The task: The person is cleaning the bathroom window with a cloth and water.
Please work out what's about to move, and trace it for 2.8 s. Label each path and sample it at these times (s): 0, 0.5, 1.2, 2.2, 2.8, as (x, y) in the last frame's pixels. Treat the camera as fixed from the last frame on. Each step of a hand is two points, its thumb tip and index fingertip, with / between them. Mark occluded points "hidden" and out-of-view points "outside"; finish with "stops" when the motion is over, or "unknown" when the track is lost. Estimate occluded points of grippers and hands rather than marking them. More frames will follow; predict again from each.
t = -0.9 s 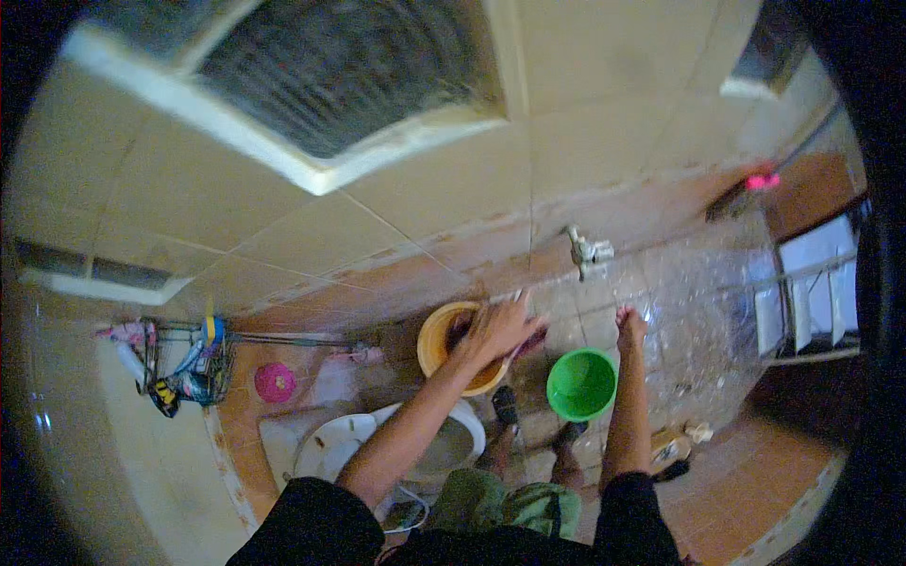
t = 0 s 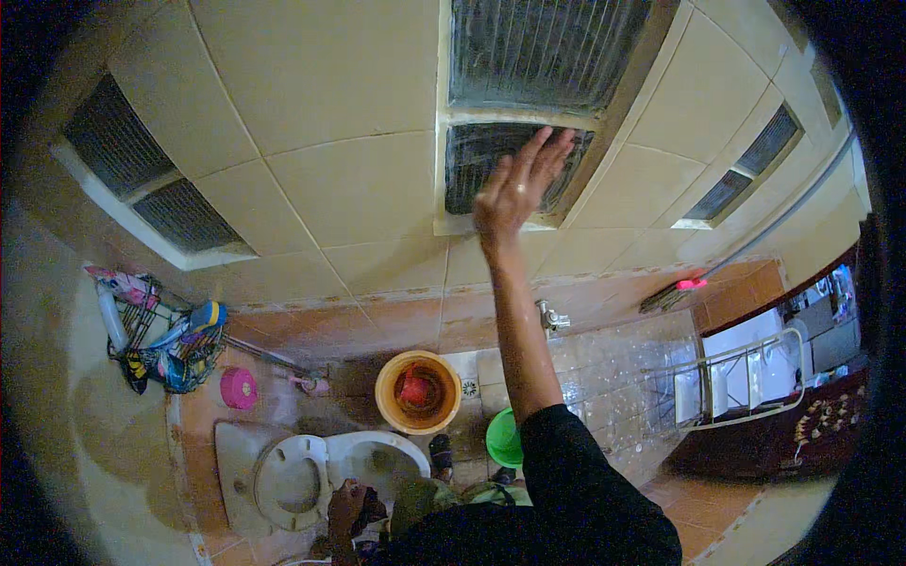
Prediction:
right hand: (491, 159)/(519, 124) (483, 174)/(480, 128) (539, 169)/(581, 139) (485, 212)/(522, 189) (451, 227)/(473, 202)

